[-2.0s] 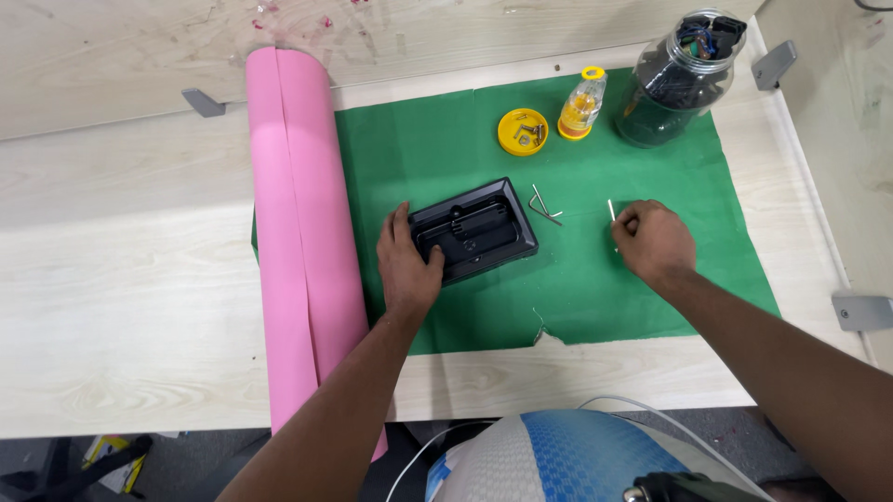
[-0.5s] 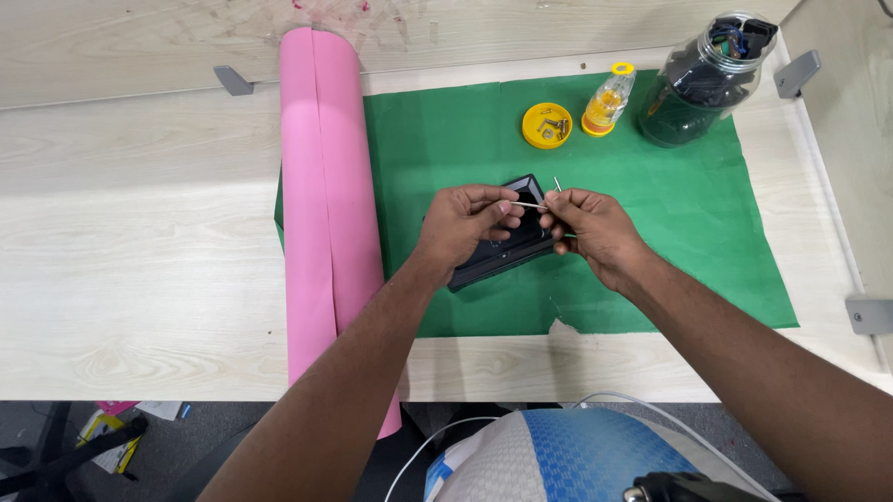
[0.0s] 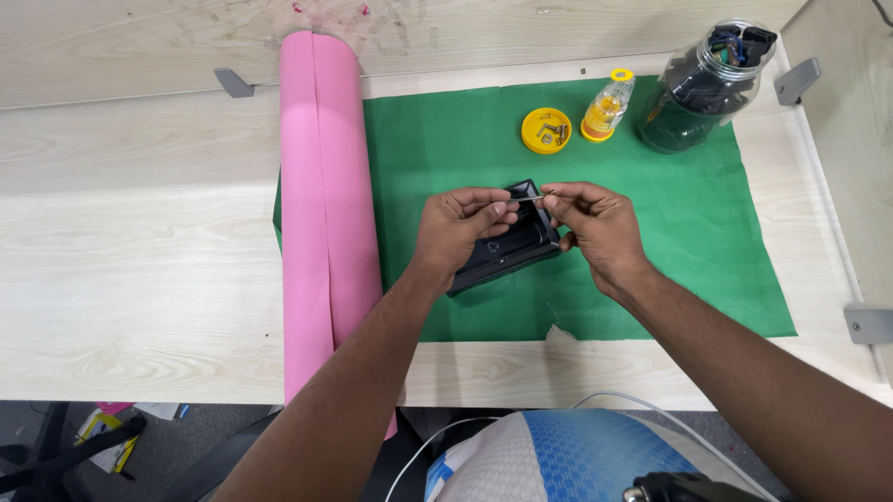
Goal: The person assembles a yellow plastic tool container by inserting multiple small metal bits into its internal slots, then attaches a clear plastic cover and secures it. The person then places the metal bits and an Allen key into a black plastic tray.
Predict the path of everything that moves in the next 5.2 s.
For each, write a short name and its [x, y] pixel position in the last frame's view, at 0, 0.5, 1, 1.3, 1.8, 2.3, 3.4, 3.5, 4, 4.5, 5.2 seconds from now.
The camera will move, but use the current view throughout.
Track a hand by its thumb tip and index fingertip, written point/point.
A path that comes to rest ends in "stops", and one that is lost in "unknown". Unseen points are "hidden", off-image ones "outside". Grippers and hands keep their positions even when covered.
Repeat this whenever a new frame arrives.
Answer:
black plastic tray: [500, 240] [500, 240] [500, 240] [494, 232] [501, 230] [500, 216] [484, 219] stops
silver Allen key: [526, 199] [511, 230] [492, 227] [497, 237] [510, 231] [508, 223] stops
silver Allen key: [561, 206] [561, 206] [561, 206] [561, 206] [561, 206] [561, 206] [562, 213] [561, 213] [556, 210] [521, 229] [520, 229]
left hand: [500, 205]/[507, 196] [490, 228]/[496, 228] [469, 228]/[471, 232] [474, 254]/[444, 201] [483, 281]/[448, 198] [468, 256]/[445, 176] [495, 257]/[462, 206] [499, 253]/[467, 202] [542, 214]/[543, 202] [501, 222]/[501, 218] [509, 223]/[507, 223]
right hand: [550, 201]/[542, 192] [532, 219]/[535, 234] [510, 234]/[511, 240] [517, 237]/[522, 239] [528, 231]/[540, 235] [589, 221]/[596, 227] [579, 229]/[585, 229] [579, 231]/[586, 233] [579, 229]/[581, 243] [541, 235]/[546, 254] [552, 223]/[543, 221]

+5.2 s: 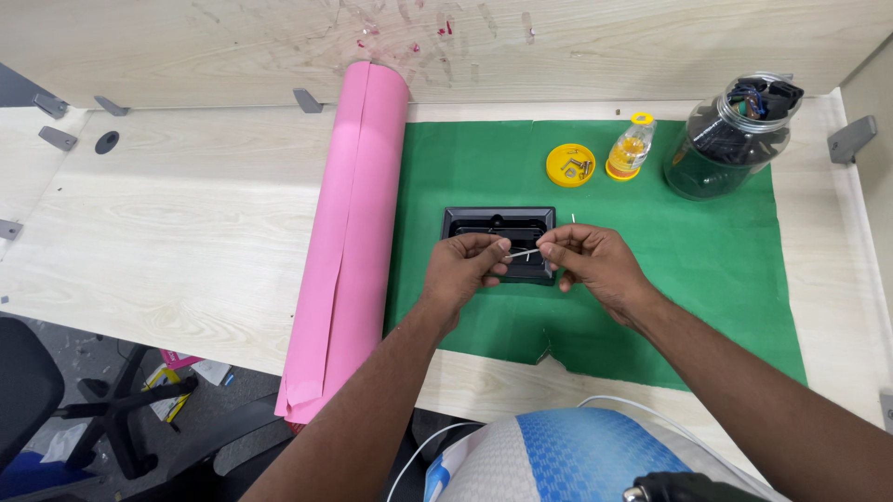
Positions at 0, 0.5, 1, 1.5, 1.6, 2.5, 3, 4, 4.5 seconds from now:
silver Allen key: [523, 254] [538, 245] [533, 239] [523, 234] [522, 228] [522, 253] [517, 238] [512, 239] hidden
silver Allen key: [573, 219] [573, 219] [573, 219] [573, 219] [573, 219] [573, 219] [573, 219] [586, 229] [542, 231]
left hand: [505, 244]/[507, 245] [519, 239]/[522, 239] [511, 236]/[515, 229] [500, 237]/[506, 235] [500, 235]/[505, 239] [505, 247]/[508, 246] [504, 240]/[503, 236] [503, 235]/[500, 231] [514, 237]/[512, 208]
right hand: [546, 249]/[540, 247] [561, 240]/[554, 245] [553, 232]/[555, 254] [548, 224]/[551, 256] [551, 220]/[554, 256] [539, 252]/[543, 262] [529, 247]/[535, 241] [589, 242]/[594, 243] [563, 210]/[560, 231]

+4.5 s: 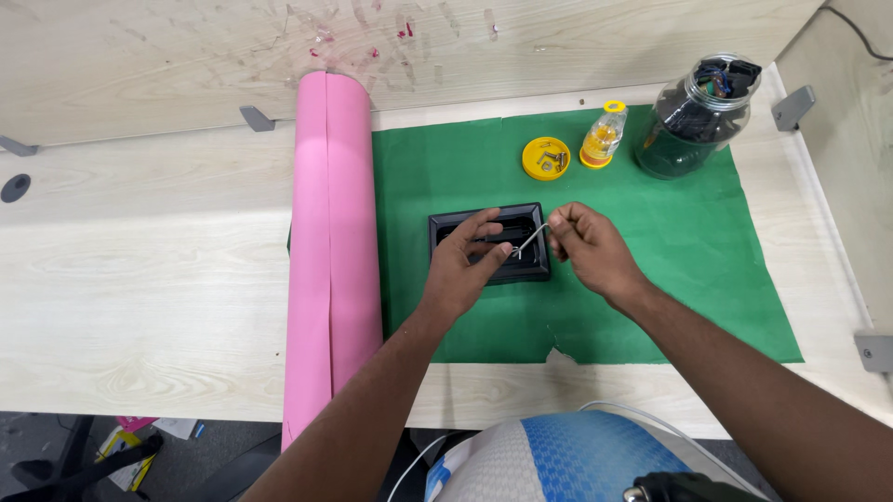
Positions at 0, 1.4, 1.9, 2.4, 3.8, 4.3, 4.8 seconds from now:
black plastic tray: [488, 244] [488, 244] [488, 244] [488, 244] [533, 231] [621, 202] [628, 204]
silver Allen key: [532, 237] [518, 249] [518, 245] [516, 267] [627, 220] stops
left hand: [506, 249]/[499, 217] [488, 250]/[497, 247] [486, 253]/[496, 253] [491, 272]/[491, 265] [498, 231]/[467, 217] [582, 215]/[552, 191] [567, 208]/[541, 192]
right hand: [552, 215]/[550, 235] [541, 253]/[531, 235] [546, 249]/[537, 265] [542, 271]/[534, 269] [602, 245]/[595, 234] [695, 212]/[687, 201] [715, 219]/[708, 211]

